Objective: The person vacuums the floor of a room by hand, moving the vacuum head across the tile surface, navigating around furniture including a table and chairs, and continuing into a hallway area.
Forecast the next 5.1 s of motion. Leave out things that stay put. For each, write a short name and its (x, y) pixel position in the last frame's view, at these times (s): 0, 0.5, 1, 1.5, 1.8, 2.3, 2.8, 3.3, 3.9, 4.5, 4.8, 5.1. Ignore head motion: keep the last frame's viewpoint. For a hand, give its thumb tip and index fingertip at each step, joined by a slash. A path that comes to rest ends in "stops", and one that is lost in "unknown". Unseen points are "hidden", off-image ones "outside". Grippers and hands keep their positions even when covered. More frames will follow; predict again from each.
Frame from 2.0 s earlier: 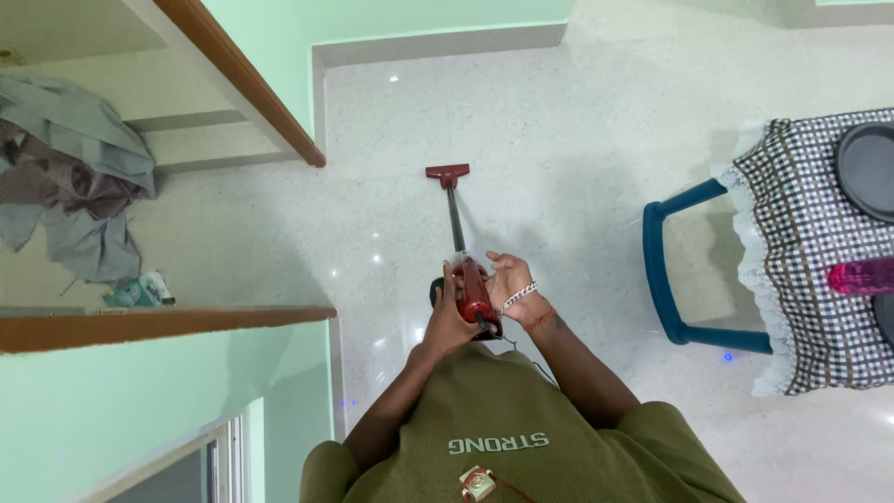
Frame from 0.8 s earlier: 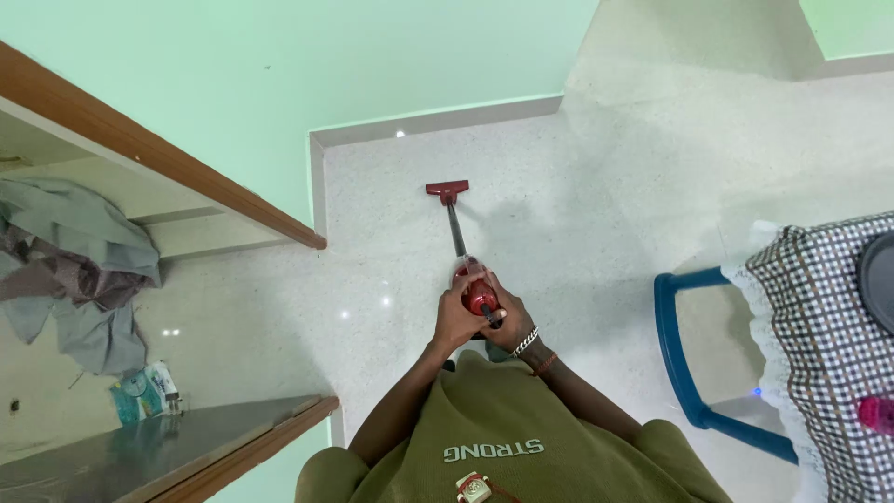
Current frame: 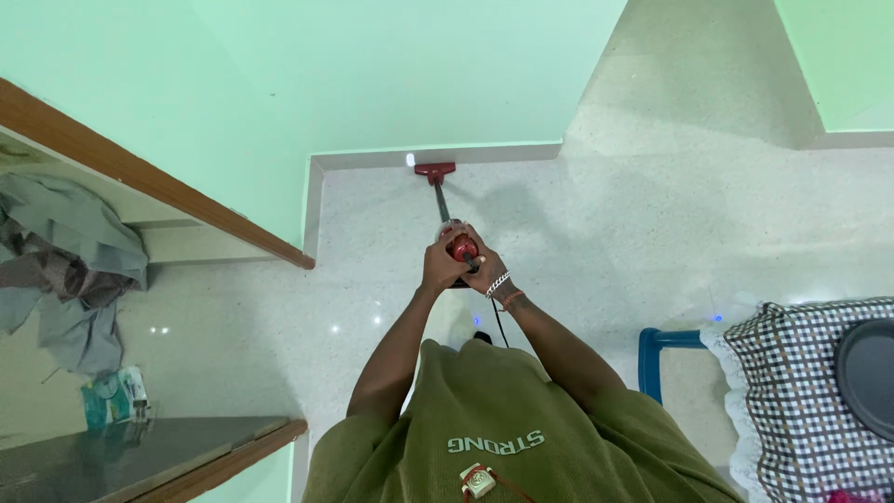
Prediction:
red corded stick vacuum cleaner: (451, 231) (463, 329) (449, 478) (457, 372) (463, 292) (479, 248) (477, 258) (452, 351) (441, 383) (443, 364) (459, 405) (479, 397)
left hand: (483, 261)/(462, 231) (504, 383)/(484, 343) outside/(470, 483) (492, 417)/(470, 374) (489, 328)/(468, 295) (506, 281)/(484, 250) (504, 294)/(484, 262) (438, 351)/(459, 360) (445, 375)/(455, 393) (457, 364)/(463, 377) (469, 455)/(482, 414) (484, 457)/(494, 417)
right hand: (460, 272)/(467, 223) (473, 380)/(488, 327) outside/(472, 475) (463, 415)/(471, 367) (465, 330)/(471, 285) (478, 289)/(486, 242) (477, 300)/(487, 251) (449, 405)/(484, 353) (431, 446)/(441, 404) (435, 438)/(457, 383) (447, 472)/(482, 417) (463, 461)/(502, 410)

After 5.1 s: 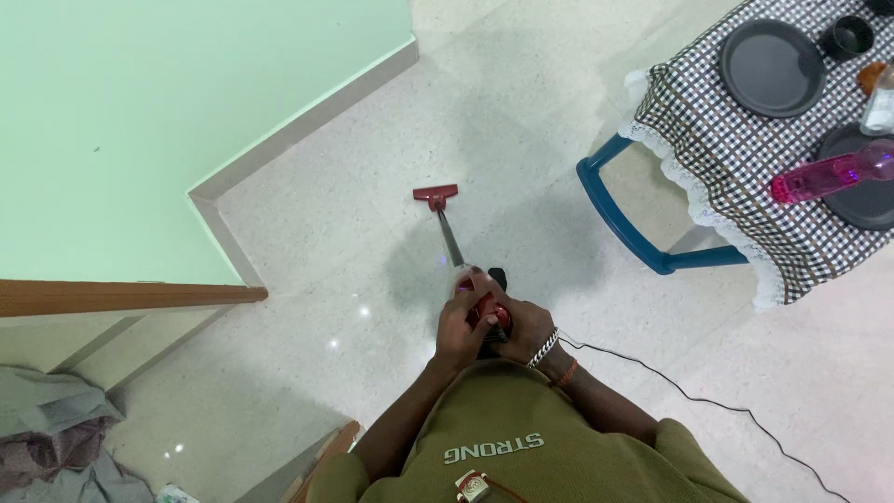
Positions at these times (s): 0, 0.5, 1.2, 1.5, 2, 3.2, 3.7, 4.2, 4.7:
red corded stick vacuum cleaner: (467, 278) (480, 186) (514, 108) (517, 46) outside outside outside outside outside
left hand: (498, 317)/(488, 285) (499, 204)/(491, 189) (539, 161)/(528, 112) (563, 91)/(536, 41) outside outside outside outside outside
right hand: (486, 337)/(490, 274) (489, 239)/(486, 181) (514, 158)/(518, 111) (522, 101)/(530, 50) (496, 39)/outside outside outside outside outside

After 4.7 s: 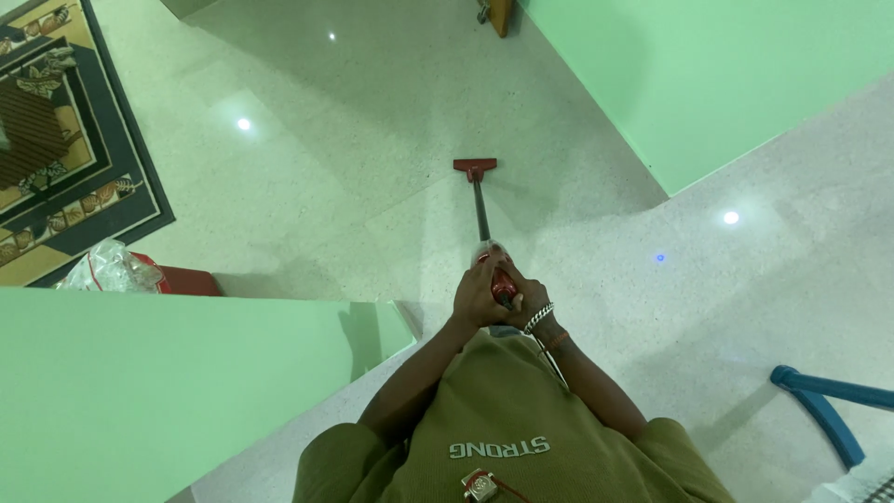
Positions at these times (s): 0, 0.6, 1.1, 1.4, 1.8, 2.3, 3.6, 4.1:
red corded stick vacuum cleaner: (489, 253) (529, 188) (539, 161) (554, 156) (546, 153) (542, 130) (540, 278) (588, 294)
left hand: (519, 300)/(501, 253) (567, 224)/(546, 184) (573, 196)/(554, 156) (587, 197)/(574, 156) (560, 197)/(555, 157) (545, 172)/(553, 131) (522, 330)/(551, 285) (570, 349)/(604, 310)
right hand: (494, 307)/(501, 260) (536, 242)/(542, 194) (538, 222)/(548, 172) (551, 218)/(566, 171) (527, 210)/(549, 169) (513, 178)/(543, 147) (506, 321)/(544, 294) (541, 334)/(585, 315)

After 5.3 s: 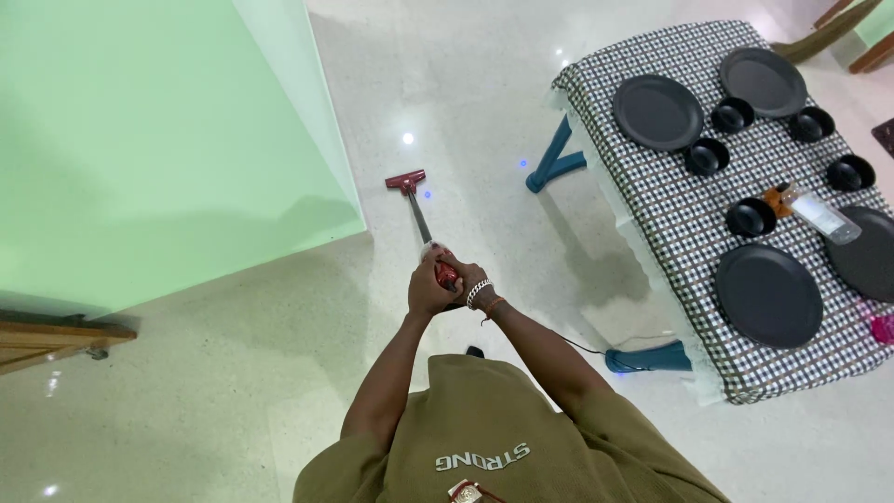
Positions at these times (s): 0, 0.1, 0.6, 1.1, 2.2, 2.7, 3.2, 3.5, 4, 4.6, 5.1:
red corded stick vacuum cleaner: (434, 254) (439, 248) (479, 275) (475, 294) (583, 484) outside outside outside outside outside outside
left hand: (460, 281)/(441, 250) (469, 276)/(449, 244) (526, 307)/(486, 264) (504, 328)/(484, 294) outside/(604, 485) outside outside outside outside outside outside
right hand: (443, 291)/(439, 253) (450, 288)/(447, 249) (498, 318)/(491, 269) (488, 332)/(479, 288) outside/(591, 474) outside outside outside outside outside outside

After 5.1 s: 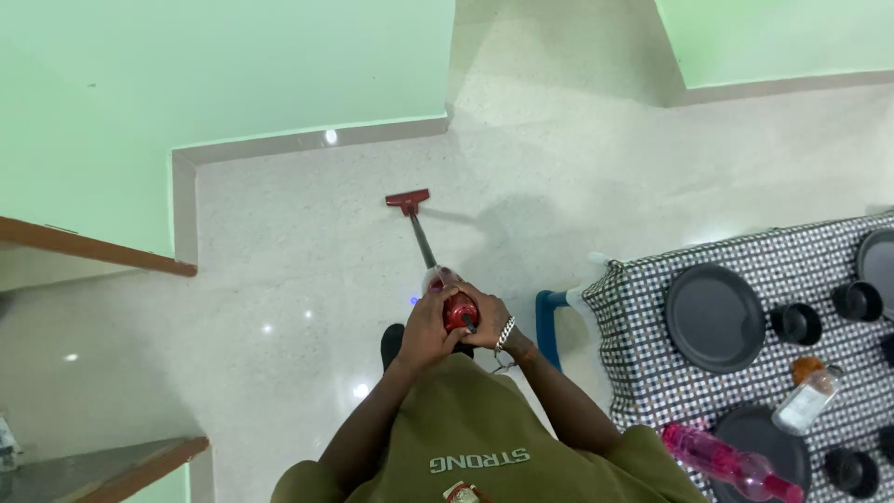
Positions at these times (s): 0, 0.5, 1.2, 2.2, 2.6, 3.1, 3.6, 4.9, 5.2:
red corded stick vacuum cleaner: (440, 279) (431, 309) (342, 296) (267, 317) (293, 319) (330, 314) (335, 348) (344, 394) (367, 437)
left hand: (466, 330)/(453, 289) (464, 352)/(441, 313) (374, 333)/(344, 301) (284, 364)/(271, 338) (284, 327)/(301, 319) (326, 307)/(337, 305) (332, 348)/(345, 340) (346, 403)/(352, 398) (367, 435)/(367, 430)
right hand: (458, 330)/(454, 278) (461, 359)/(441, 306) (377, 337)/(346, 295) (320, 358)/(280, 326) (328, 378)/(289, 357) (376, 362)/(331, 339) (398, 381)/(353, 371) (418, 412)/(378, 419) (441, 422)/(407, 434)

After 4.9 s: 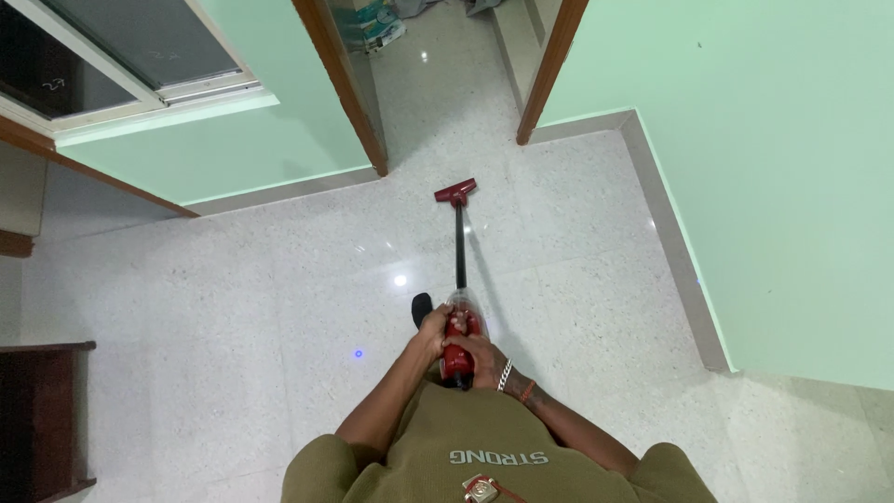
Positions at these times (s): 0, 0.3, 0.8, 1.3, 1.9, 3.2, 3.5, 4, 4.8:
red corded stick vacuum cleaner: (462, 305) (424, 328) (385, 325) (330, 346) (276, 379) (277, 294) (266, 286) (200, 281) (110, 294)
left hand: (450, 305)/(456, 311) (423, 327)/(428, 327) (379, 320)/(387, 321) (324, 338)/(344, 337) (273, 374)/(284, 371) (284, 281)/(301, 274) (277, 270)/(293, 269) (214, 259)/(226, 266) (123, 278)/(150, 283)
right hand: (451, 379)/(446, 341) (442, 402)/(429, 368) (406, 395)/(384, 358) (389, 410)/(345, 366) (299, 407)/(284, 403) (307, 309)/(311, 298) (294, 298)/(298, 289) (218, 287)/(223, 280) (127, 305)/(132, 297)

